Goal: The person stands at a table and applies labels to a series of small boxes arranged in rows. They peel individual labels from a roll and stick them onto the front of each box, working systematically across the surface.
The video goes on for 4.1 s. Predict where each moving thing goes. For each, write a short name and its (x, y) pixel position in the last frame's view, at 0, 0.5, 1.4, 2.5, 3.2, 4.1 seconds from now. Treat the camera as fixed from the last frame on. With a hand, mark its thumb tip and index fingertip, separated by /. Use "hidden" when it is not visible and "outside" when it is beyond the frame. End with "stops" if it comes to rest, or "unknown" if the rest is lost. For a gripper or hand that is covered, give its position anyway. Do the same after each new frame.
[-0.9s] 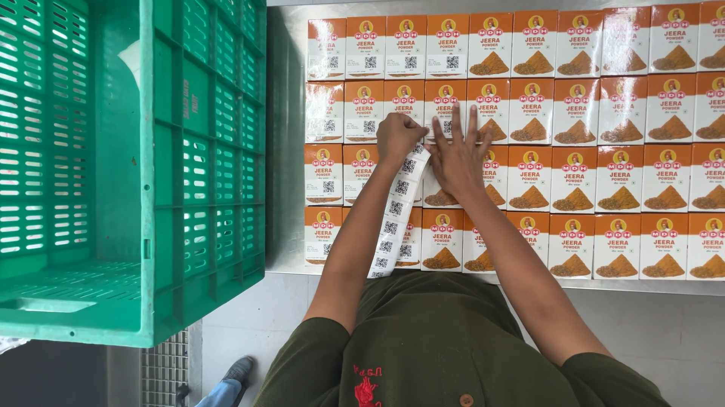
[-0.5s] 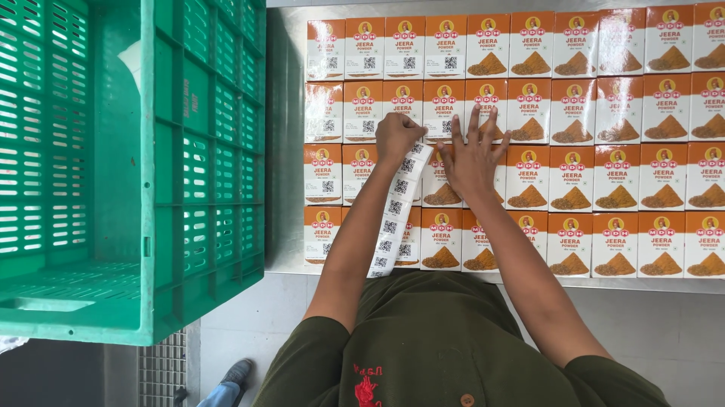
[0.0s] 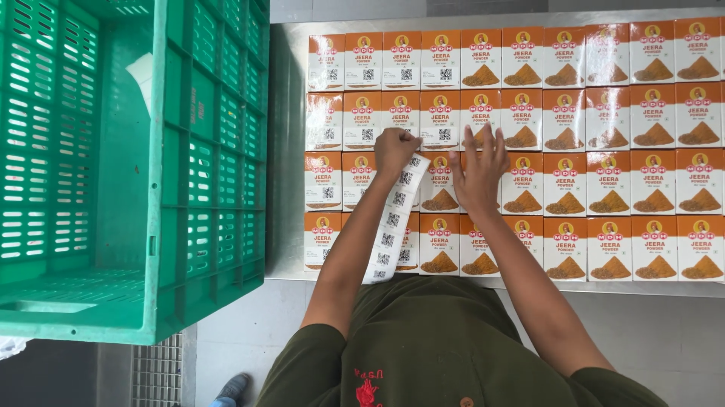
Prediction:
white strip of QR code labels: (393, 219) (404, 228) (404, 238) (405, 249) (407, 251) (410, 253)
single white QR code label: (413, 163) (419, 182) (418, 213) (419, 222) (423, 222) (434, 213)
left hand: (421, 142)/(414, 145) (402, 133)/(417, 150) (406, 209)/(405, 201) (412, 228)/(415, 220) stops
right hand: (452, 153)/(467, 129) (428, 194)/(435, 188) (441, 205)/(444, 199) (425, 229)/(423, 220) (428, 226)/(427, 218) (450, 204)/(451, 202)

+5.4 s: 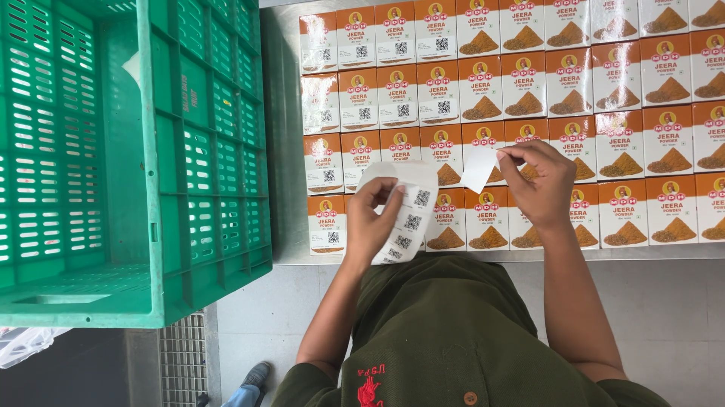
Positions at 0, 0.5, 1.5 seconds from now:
white strip of QR code labels: (410, 211) (354, 220) (367, 253)
single white QR code label: (479, 168) (484, 163) (445, 194)
left hand: (402, 191)/(401, 186) (317, 189)/(327, 191) (426, 207)/(425, 209)
right hand: (500, 154)/(501, 149) (501, 155)/(502, 148) (453, 182)/(457, 181)

